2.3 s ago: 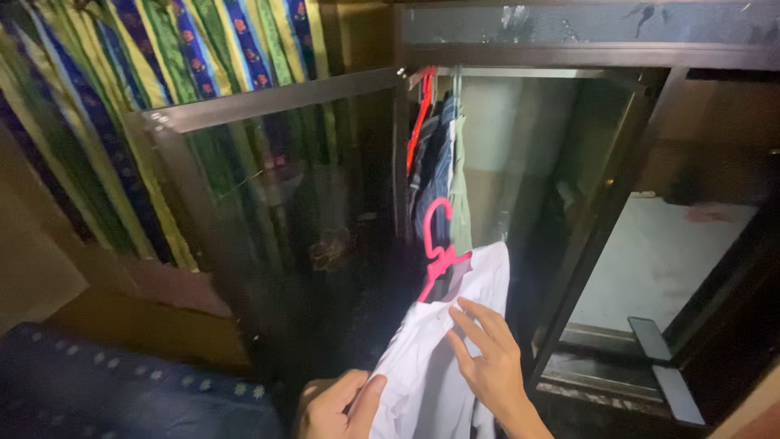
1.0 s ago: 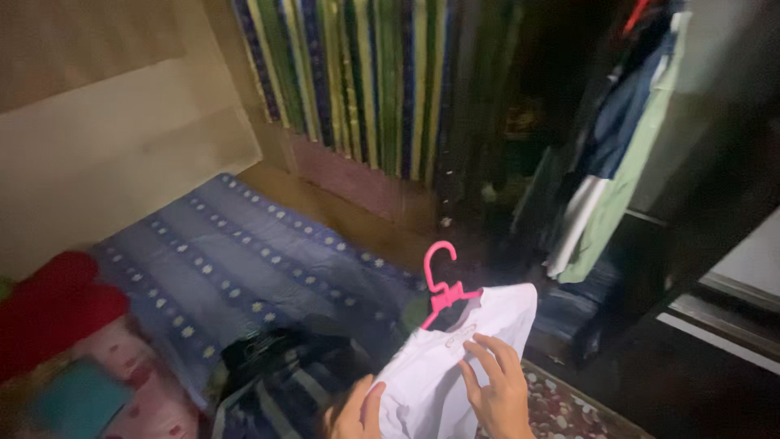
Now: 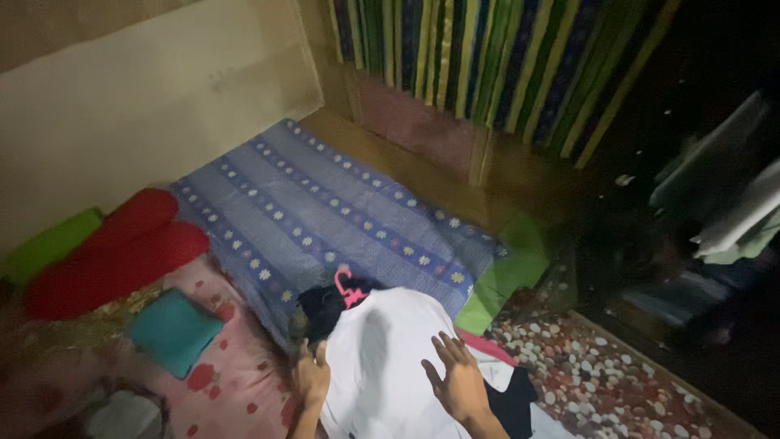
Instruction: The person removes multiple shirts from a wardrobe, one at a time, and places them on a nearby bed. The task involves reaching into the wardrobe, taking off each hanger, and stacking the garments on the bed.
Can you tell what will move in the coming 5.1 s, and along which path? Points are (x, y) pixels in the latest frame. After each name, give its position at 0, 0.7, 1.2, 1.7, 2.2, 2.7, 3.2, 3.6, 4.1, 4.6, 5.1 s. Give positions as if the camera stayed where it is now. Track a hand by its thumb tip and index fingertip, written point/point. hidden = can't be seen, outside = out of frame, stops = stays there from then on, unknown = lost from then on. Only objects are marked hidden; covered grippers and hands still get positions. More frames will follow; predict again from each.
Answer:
white shirt on pink hanger: (388, 366) (417, 342) stops
light green T-shirt on hanger: (750, 244) (750, 244) (750, 244) (750, 244) (750, 244) (750, 244) (750, 244) (750, 244) (750, 244) outside outside
left hand: (324, 340)/(309, 337) (417, 379)/(410, 371) (516, 341)/(511, 329) (620, 313)/(615, 299) (691, 290)/(687, 277) (761, 225)/(759, 212) outside outside outside outside outside
right hand: (426, 364)/(434, 336) (473, 389)/(478, 361) (562, 354)/(574, 330) (686, 328)/(705, 307) (758, 302)/outside outside outside outside outside outside outside

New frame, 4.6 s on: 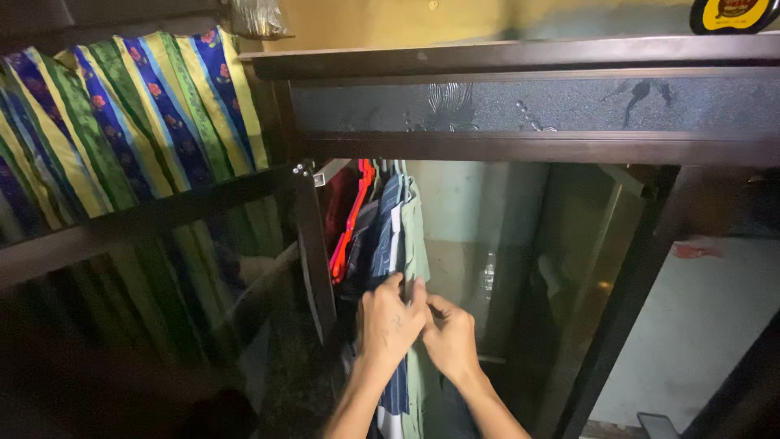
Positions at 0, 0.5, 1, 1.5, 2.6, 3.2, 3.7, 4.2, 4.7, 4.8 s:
light green T-shirt on hanger: (416, 287) (419, 296) (425, 294) (424, 304) outside outside outside outside outside outside
left hand: (418, 280)/(403, 282) (404, 267)/(400, 278) (400, 259)/(397, 274) (386, 294)/(386, 305) outside outside outside outside outside outside
right hand: (421, 308)/(419, 295) (422, 286)/(417, 269) (419, 280)/(419, 257) (427, 292)/(422, 272) outside/(411, 425) outside outside outside outside outside

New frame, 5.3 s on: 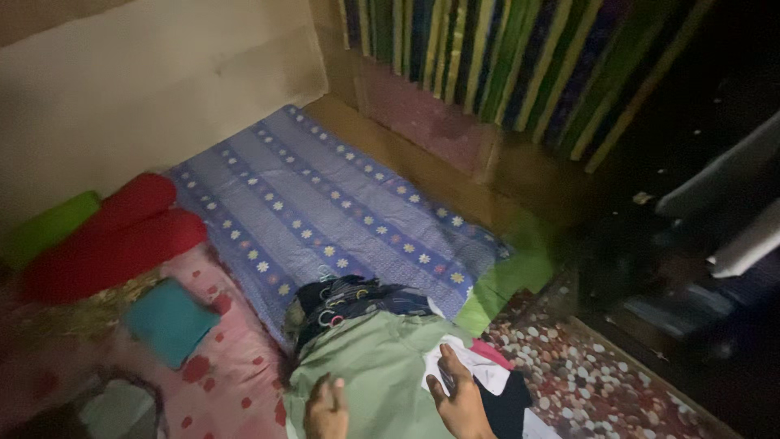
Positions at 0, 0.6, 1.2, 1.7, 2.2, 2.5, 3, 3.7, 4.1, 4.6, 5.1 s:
white collared shirt on light blue hanger: (750, 244) (750, 244) (750, 244) (750, 244) (750, 244) (750, 244) (750, 244) (750, 244) (750, 244) outside outside
left hand: (339, 380)/(326, 374) (435, 367)/(429, 352) (572, 344)/(563, 323) (661, 321)/(646, 297) (710, 273)/(694, 253) (769, 251)/(755, 228) outside outside outside outside outside
right hand: (430, 380)/(444, 345) (489, 372)/(500, 347) (612, 351)/(619, 330) (728, 330)/(744, 299) outside outside outside outside outside outside outside

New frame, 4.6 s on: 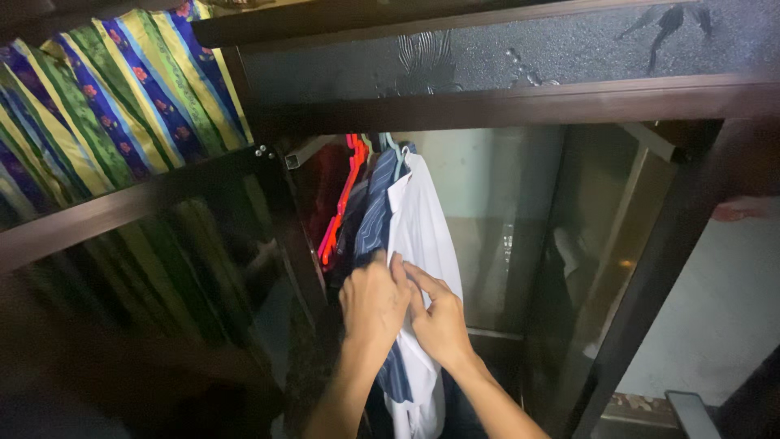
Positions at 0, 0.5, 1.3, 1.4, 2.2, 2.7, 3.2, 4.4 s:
white collared shirt on light blue hanger: (418, 287) (418, 286) (434, 291) (437, 290) (433, 289) (411, 357) outside outside
left hand: (400, 258)/(388, 270) (391, 252)/(390, 265) (383, 244)/(389, 254) (385, 244)/(390, 252) (377, 266)/(377, 260) (328, 365)/(331, 349) outside outside
right hand: (410, 287)/(407, 264) (414, 270)/(418, 250) (431, 246)/(437, 230) (433, 245)/(435, 229) (434, 255)/(438, 236) (424, 338)/(431, 321) outside/(400, 427) outside

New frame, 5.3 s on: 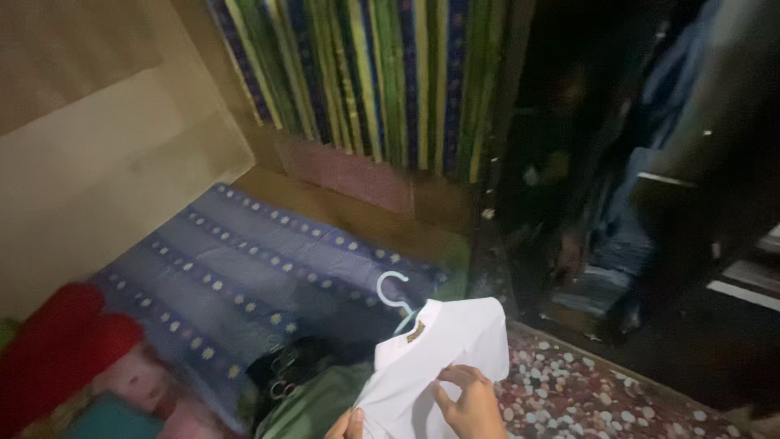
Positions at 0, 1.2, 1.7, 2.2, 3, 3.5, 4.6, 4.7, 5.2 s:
white collared shirt on light blue hanger: (427, 372) (340, 400) (340, 400) (340, 400) hidden hidden hidden hidden hidden
left hand: (358, 406)/(349, 404) (312, 434)/(299, 428) (376, 398)/(370, 386) (449, 355)/(439, 337) (540, 306)/(531, 294) (594, 256)/(589, 243) (712, 75)/(702, 61) (716, 56)/(704, 43) outside
right hand: (435, 387)/(440, 374) (373, 419)/(375, 387) (424, 390)/(429, 357) (492, 357)/(493, 323) (601, 313)/(613, 284) (653, 266)/(678, 245) (742, 83)/(763, 59) (739, 71)/(760, 45) (731, 38)/(738, 20)

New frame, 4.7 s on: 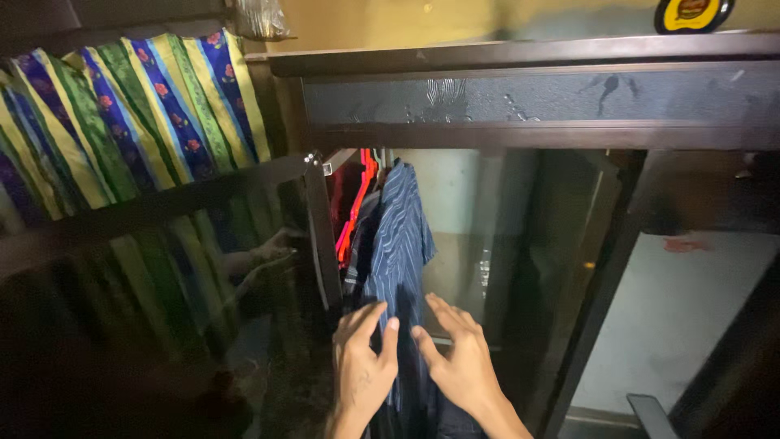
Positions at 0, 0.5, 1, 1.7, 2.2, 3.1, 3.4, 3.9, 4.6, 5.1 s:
blue striped shirt on hanger: (400, 293) (400, 293) (394, 294) (398, 276) (399, 268) (403, 258) (403, 262) (425, 290) (467, 350) (432, 396)
left hand: (393, 322)/(382, 305) (391, 250)/(371, 239) (390, 228)/(384, 244) (389, 216)/(384, 225) (394, 212)/(387, 219) (395, 240)/(389, 236) (391, 266)/(388, 257) (396, 314)/(393, 306) (426, 388)/(420, 378) outside/(374, 438)
right hand: (419, 333)/(431, 298) (411, 288)/(417, 264) (401, 268)/(403, 251) (406, 253)/(407, 238) (407, 248)/(406, 236) (404, 243)/(402, 234) (407, 255)/(407, 243) (424, 300)/(429, 279) (461, 355)/(466, 331) (427, 424)/(441, 384)

